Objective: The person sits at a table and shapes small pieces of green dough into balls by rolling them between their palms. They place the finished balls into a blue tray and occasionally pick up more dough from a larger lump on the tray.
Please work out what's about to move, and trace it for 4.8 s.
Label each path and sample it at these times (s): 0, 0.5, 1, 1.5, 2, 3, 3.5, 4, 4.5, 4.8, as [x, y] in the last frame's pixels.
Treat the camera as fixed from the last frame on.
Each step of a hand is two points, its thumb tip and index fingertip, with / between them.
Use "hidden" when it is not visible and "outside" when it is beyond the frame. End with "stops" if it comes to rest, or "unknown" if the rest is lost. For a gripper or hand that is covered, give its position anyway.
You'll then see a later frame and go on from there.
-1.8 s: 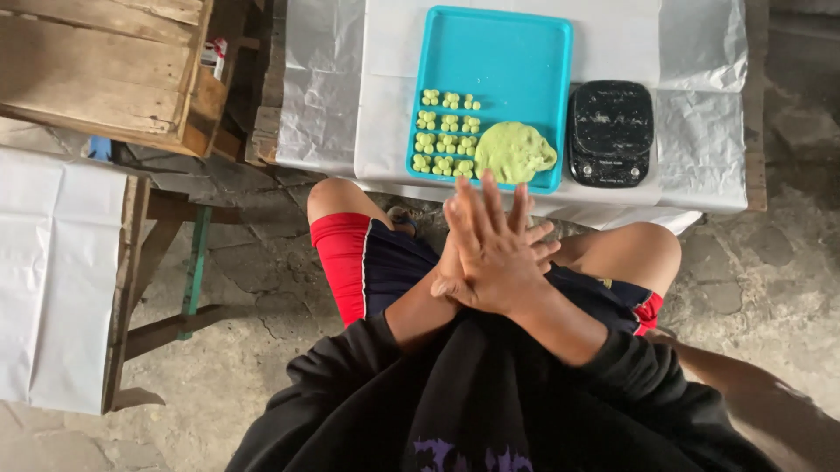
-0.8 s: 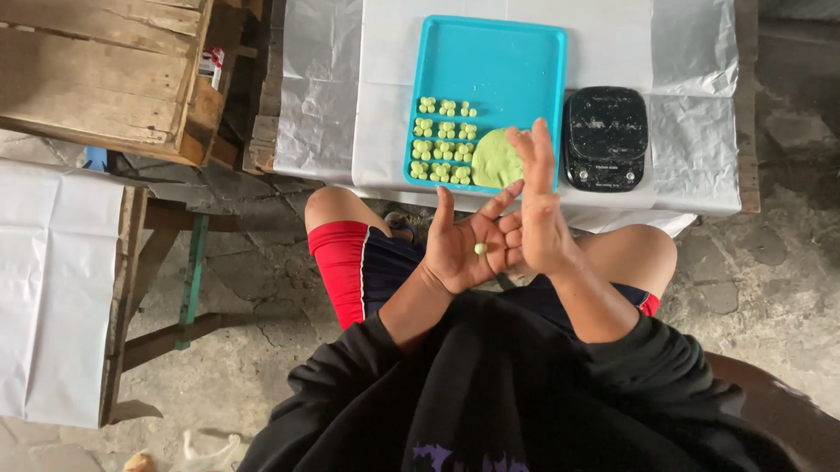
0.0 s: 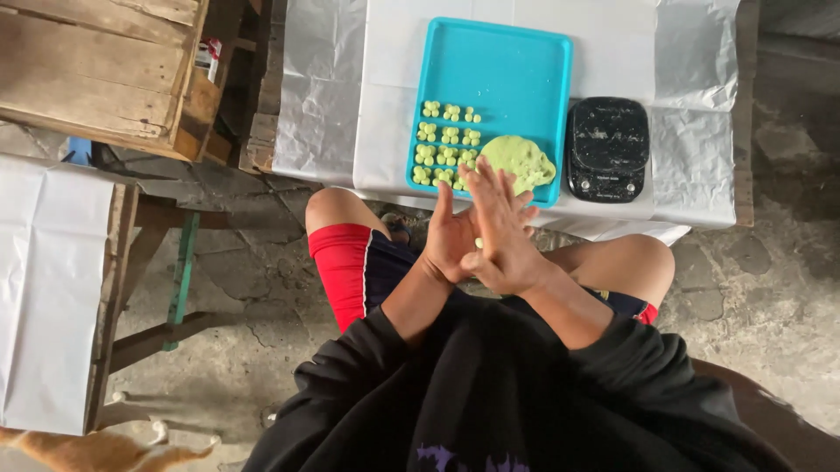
small green dough ball: [479, 243] [473, 245] [469, 249] [492, 182] [481, 109] stops
small green dough ball: hidden hidden hidden hidden hidden hidden hidden [544, 184] [547, 200] [494, 237]
left hand: [435, 175]/[514, 168] [428, 181]/[507, 184] [431, 177]/[504, 193] [489, 208]/[508, 233] [508, 249]/[497, 241] [515, 243]/[504, 238] [519, 204]/[517, 170] [532, 184]/[542, 162] [546, 216]/[551, 185] [491, 235]/[494, 244]
right hand: [461, 270]/[470, 171] [470, 255]/[465, 234] [460, 261]/[464, 242] [485, 188]/[487, 174] [484, 115]/[483, 107] [478, 109]/[478, 109] [531, 186]/[536, 172] [544, 186]/[545, 184] [554, 208]/[546, 199] [498, 241]/[502, 227]

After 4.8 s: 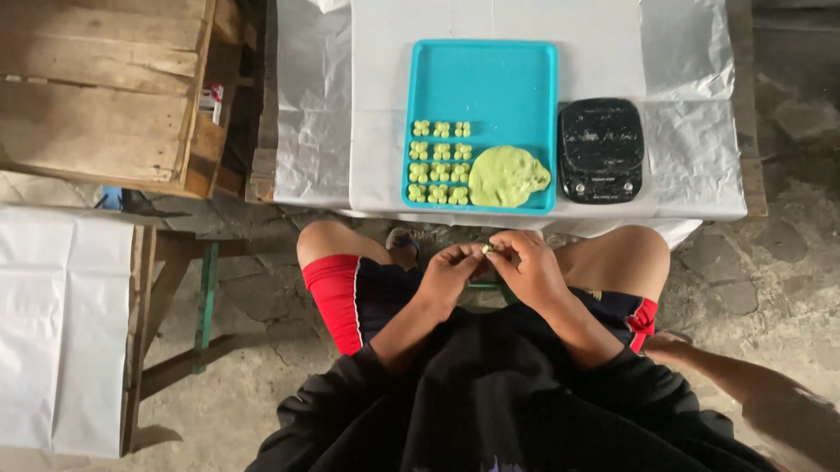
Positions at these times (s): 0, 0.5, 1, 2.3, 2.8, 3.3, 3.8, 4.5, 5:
small green dough ball: [487, 248] [473, 263] hidden [471, 252] [477, 257] [479, 257] [471, 257] [490, 252] [468, 249]
left hand: [484, 246]/[489, 254] [476, 259]/[475, 256] [478, 253]/[483, 263] [479, 252]/[475, 251] [484, 257]/[480, 257] [484, 253]/[485, 254] [471, 250]/[472, 253] [495, 255]/[490, 246] [466, 251]/[463, 240]
right hand: [491, 251]/[494, 238] [485, 260]/[479, 253] [601, 158]/[602, 152] [479, 254]/[475, 250] [488, 261]/[483, 253] [492, 256]/[487, 251] [472, 260]/[466, 250] [499, 253]/[501, 246] [476, 253]/[474, 238]

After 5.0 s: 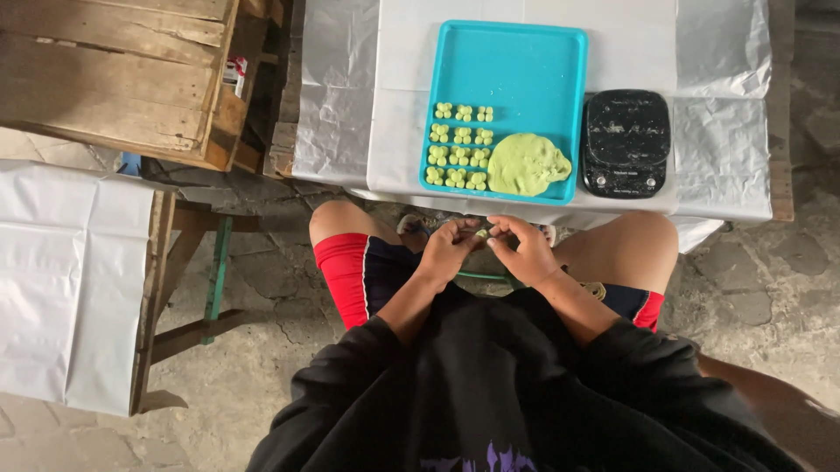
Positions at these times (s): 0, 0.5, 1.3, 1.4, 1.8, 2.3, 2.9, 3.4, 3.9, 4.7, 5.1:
small green dough ball: [482, 233] [505, 242] [503, 245] [503, 245] [502, 246] [490, 237] [496, 238] [502, 238] [495, 239] hidden hidden
left hand: [479, 235]/[477, 224] [502, 248]/[500, 238] [485, 240]/[490, 234] [486, 240]/[490, 231] [500, 243]/[503, 244] [493, 239]/[492, 237] [504, 242]/[505, 232] [495, 237]/[498, 234] [492, 236]/[493, 239] [481, 208]/[529, 211] [456, 230]/[535, 215]
right hand: [490, 238]/[489, 222] [509, 243]/[510, 230] [491, 239]/[496, 224] [494, 239]/[497, 225] [509, 249]/[507, 241] [501, 238]/[491, 229] [508, 235]/[511, 231] [507, 241]/[506, 236] [497, 241]/[498, 236] [463, 271]/[514, 201] [434, 363]/[436, 275]

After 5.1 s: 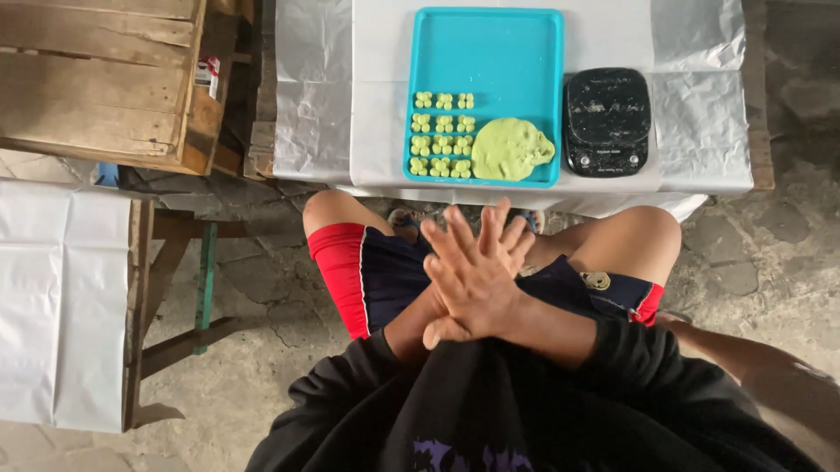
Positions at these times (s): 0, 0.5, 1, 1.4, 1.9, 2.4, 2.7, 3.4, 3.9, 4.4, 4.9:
small green dough ball: hidden hidden hidden hidden hidden hidden hidden hidden [476, 216] [474, 175] [472, 94]
left hand: [447, 215]/[526, 196] [439, 191]/[518, 184] [444, 190]/[529, 178] [468, 185]/[528, 155] [444, 177]/[540, 178] [438, 197]/[525, 187] [433, 158]/[526, 147] [437, 157]/[524, 154] [442, 159]/[521, 161] [439, 145]/[502, 152] [520, 189]/[531, 207]
right hand: [431, 350]/[428, 261] [452, 282]/[482, 193] [415, 313]/[435, 201] [450, 245]/[478, 163] [468, 267]/[493, 159] [429, 271]/[435, 188] [420, 285]/[418, 202] [462, 250]/[463, 212] [468, 243]/[473, 204] [473, 183]/[472, 169] [477, 97]/[475, 90]

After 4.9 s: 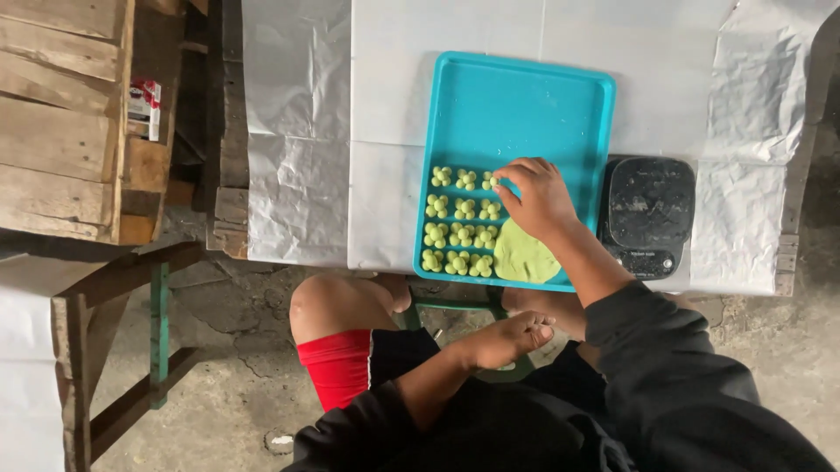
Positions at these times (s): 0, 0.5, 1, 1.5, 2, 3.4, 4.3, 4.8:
left hand: [553, 326]/[553, 321] [565, 326]/[557, 317] [563, 332]/[550, 318] [557, 320]/[549, 285] [572, 254]/[584, 228] [592, 279]/[586, 221] [496, 336]/[504, 332] outside/[515, 464]
right hand: [499, 185]/[497, 175] [495, 189]/[495, 167] [489, 193]/[488, 168] [564, 204]/[569, 177] [568, 264]/[570, 264] [637, 237]/[661, 213] [638, 416]/[567, 357] outside

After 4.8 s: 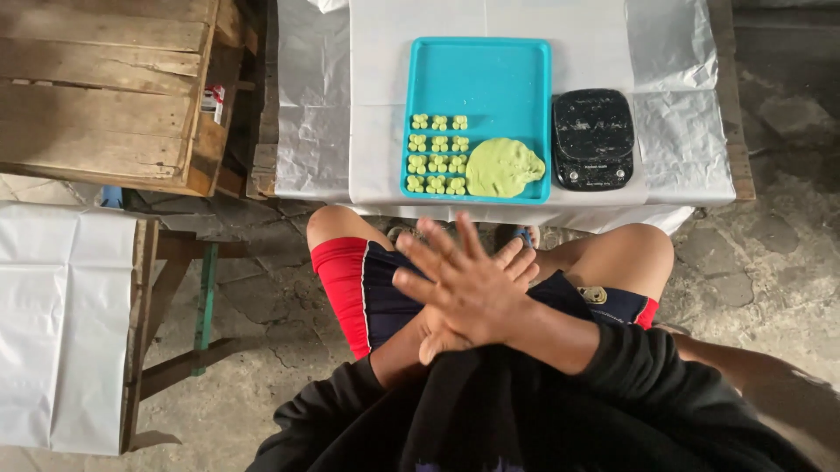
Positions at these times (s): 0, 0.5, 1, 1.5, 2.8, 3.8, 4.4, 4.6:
small green dough ball: hidden [476, 268] [478, 274] [480, 281] [503, 263] [504, 254] [498, 261] [499, 262]
left hand: [421, 307]/[447, 229] [412, 223]/[506, 210] [434, 232]/[516, 232] [423, 219]/[511, 212] [490, 255]/[500, 257] [501, 259]/[500, 251] [496, 256]/[502, 264] [496, 257]/[503, 265]
right hand: [435, 324]/[423, 223] [601, 261]/[562, 161] [446, 369]/[436, 255] [492, 271]/[507, 192] [499, 269]/[505, 251] [507, 259]/[510, 246] [500, 260]/[498, 250] [499, 264]/[499, 249]

